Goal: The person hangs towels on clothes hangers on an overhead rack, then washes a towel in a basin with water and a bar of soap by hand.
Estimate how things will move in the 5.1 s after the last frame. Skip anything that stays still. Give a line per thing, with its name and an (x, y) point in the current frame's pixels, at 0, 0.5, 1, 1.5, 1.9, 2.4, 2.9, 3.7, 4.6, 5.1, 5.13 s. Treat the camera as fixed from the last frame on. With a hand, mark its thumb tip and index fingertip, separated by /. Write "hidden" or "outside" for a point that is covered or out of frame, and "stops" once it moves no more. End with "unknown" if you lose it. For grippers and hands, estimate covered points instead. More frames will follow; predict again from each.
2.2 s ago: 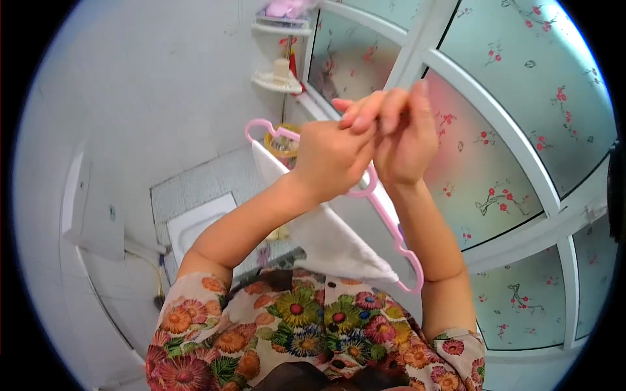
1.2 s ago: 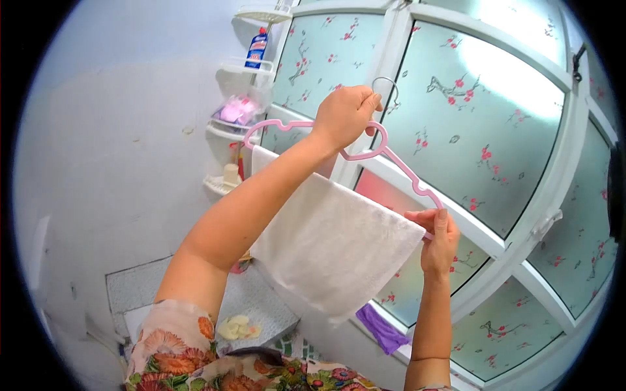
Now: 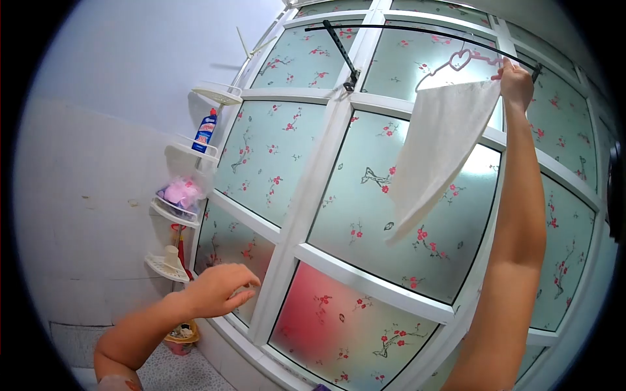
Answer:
white towel: (438, 147) (454, 180) hidden hidden hidden hidden hidden hidden hidden hidden hidden
left hand: (251, 296)/(255, 285) (233, 344)/(240, 339) outside unknown
right hand: (504, 57)/(500, 72) (523, 88)/(531, 95) outside outside outside outside outside outside unknown

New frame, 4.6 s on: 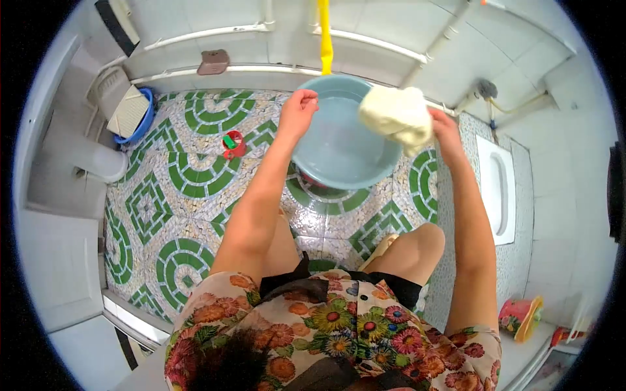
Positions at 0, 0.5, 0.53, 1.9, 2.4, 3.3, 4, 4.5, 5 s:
yellow towel with orange stripe: (397, 116) (335, 131) (335, 131) (347, 127) (340, 128) (351, 128) (340, 143) (341, 132) (345, 134)
left hand: (315, 101)/(316, 96) (331, 140)/(321, 109) (334, 144)/(324, 111) (320, 104)/(319, 99) (336, 155)/(338, 127) (345, 105)/(342, 103) (332, 136)/(333, 124) (343, 143)/(335, 124) (331, 114)/(329, 113)
right hand: (429, 123)/(422, 112) (356, 147)/(363, 121) (353, 148)/(360, 122) (392, 121)/(387, 116) (353, 152)/(355, 126) (363, 121)/(361, 121) (359, 130)/(362, 117) (346, 141)/(348, 120) (370, 121)/(374, 122)

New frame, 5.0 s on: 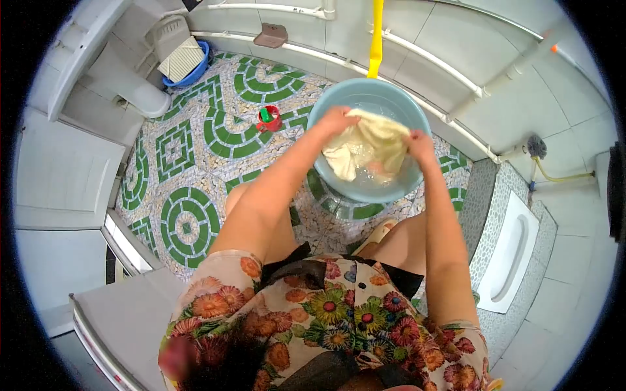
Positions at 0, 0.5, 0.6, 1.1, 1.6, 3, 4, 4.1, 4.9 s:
yellow towel with orange stripe: (370, 144) (417, 106) (408, 113) (362, 143) (366, 140) (385, 101) (380, 123) (379, 126) (357, 124)
left hand: (360, 120)/(359, 117) (401, 50)/(401, 45) (392, 70)/(390, 63) (354, 172)/(365, 139) (358, 145)/(366, 139) (368, 86)/(382, 83) (377, 96)/(376, 92) (378, 97)/(379, 97) (329, 93)/(348, 95)
right hand: (401, 139)/(405, 140) (474, 69)/(476, 67) (451, 86)/(457, 81) (371, 169)/(376, 140) (374, 153)/(379, 136) (423, 108)/(394, 100) (401, 113)/(388, 110) (393, 115)/(378, 110) (399, 114)/(380, 112)

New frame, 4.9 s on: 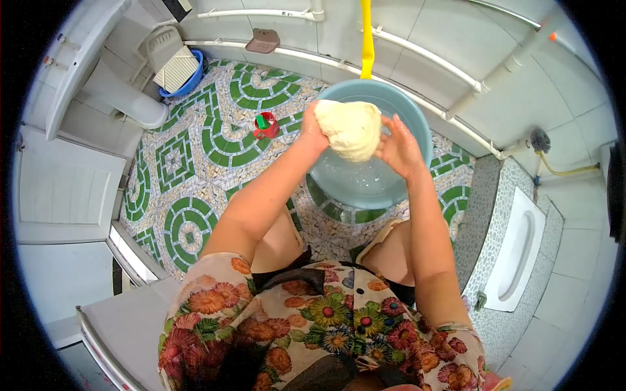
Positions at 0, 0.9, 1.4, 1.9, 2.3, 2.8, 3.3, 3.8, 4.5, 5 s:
yellow towel with orange stripe: (350, 129) (325, 159) (331, 164) (357, 172) (399, 190) (418, 186) (409, 181) (332, 145) (353, 138) (386, 124)
light blue plastic basin: (367, 145) (367, 144) (372, 145) (400, 158) (431, 168) (444, 138) (420, 110) (382, 133) (367, 145) (367, 145)
left hand: (319, 98)/(339, 99) (302, 127)/(316, 130) (305, 128)/(313, 132) (311, 137)/(327, 142) (352, 155)/(369, 164) (376, 152)/(392, 164) (372, 142)/(388, 155) (290, 113)/(304, 119) (331, 107)/(340, 105) (345, 121)/(348, 123)
right hand: (393, 117)/(374, 116) (421, 145)/(433, 144) (431, 145)/(439, 146) (473, 147)/(478, 144) (500, 137)/(504, 134) (483, 60)/(484, 50) (392, 5)/(397, 0) (448, 133)/(458, 123) (376, 132)/(358, 133) (434, 113)/(426, 108)

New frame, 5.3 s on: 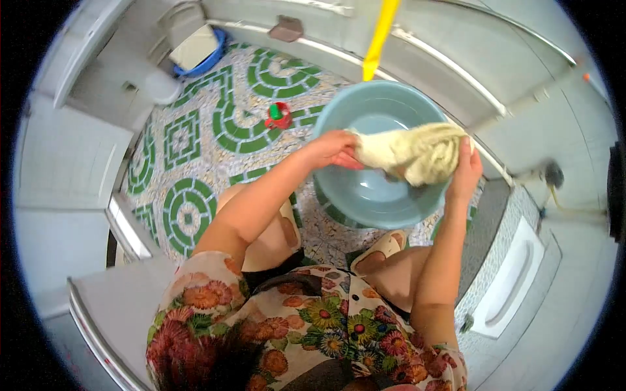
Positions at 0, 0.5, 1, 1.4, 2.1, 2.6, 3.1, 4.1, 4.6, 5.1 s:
yellow towel with orange stripe: (416, 152) (371, 166) (371, 166) (371, 166) (371, 166) (369, 158) (378, 144) (350, 161) (365, 139) (364, 155)
green bar of soap: (275, 111) (275, 111) (276, 110) (270, 105) (382, 144) (427, 152) (448, 161) (393, 162) (413, 135) (389, 123)
left hand: (359, 138)/(364, 146) (262, 105)/(257, 108) (279, 114)/(269, 111) (272, 104)/(260, 103) (364, 161)/(376, 141) (402, 172)/(409, 165) (391, 100)/(395, 104) (385, 143)/(393, 142) (379, 127)/(395, 110) (381, 123)/(406, 121)
right hand: (465, 140)/(458, 138) (401, 151)/(403, 145) (385, 153)/(386, 147) (384, 163)/(386, 158) (406, 124)/(379, 122) (446, 133)/(434, 131) (462, 141)/(450, 136) (394, 158)/(379, 135) (390, 138)/(415, 115) (377, 130)/(399, 102)

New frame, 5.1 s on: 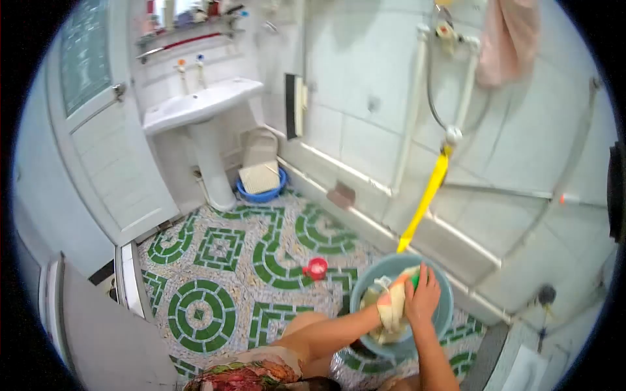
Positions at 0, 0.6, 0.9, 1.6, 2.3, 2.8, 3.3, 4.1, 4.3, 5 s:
yellow towel with orange stripe: (390, 305) (410, 287) (401, 305) (402, 277) (391, 308) (392, 299) (383, 312) (394, 302) (394, 301) (393, 309)
green bar of soap: (416, 280) (449, 293) (434, 287) (446, 297) (419, 290) (450, 280) (422, 289) (439, 280) (435, 284) (443, 278)
left hand: (411, 280)/(427, 278) (432, 300)/(444, 285) (437, 305)/(442, 296) (419, 276)/(423, 272) (426, 292)/(435, 291) (427, 281)/(425, 285) (408, 307)/(412, 300) (413, 275)/(430, 283) (417, 272)/(433, 277) (417, 280)/(434, 281)
right hand: (408, 284)/(425, 265) (464, 277)/(459, 275) (432, 284)/(445, 274) (472, 283)/(456, 279) (411, 286)/(432, 270) (435, 276)/(452, 267) (413, 285)/(430, 274) (432, 277)/(446, 271) (426, 282)/(443, 273) (431, 275)/(451, 266)

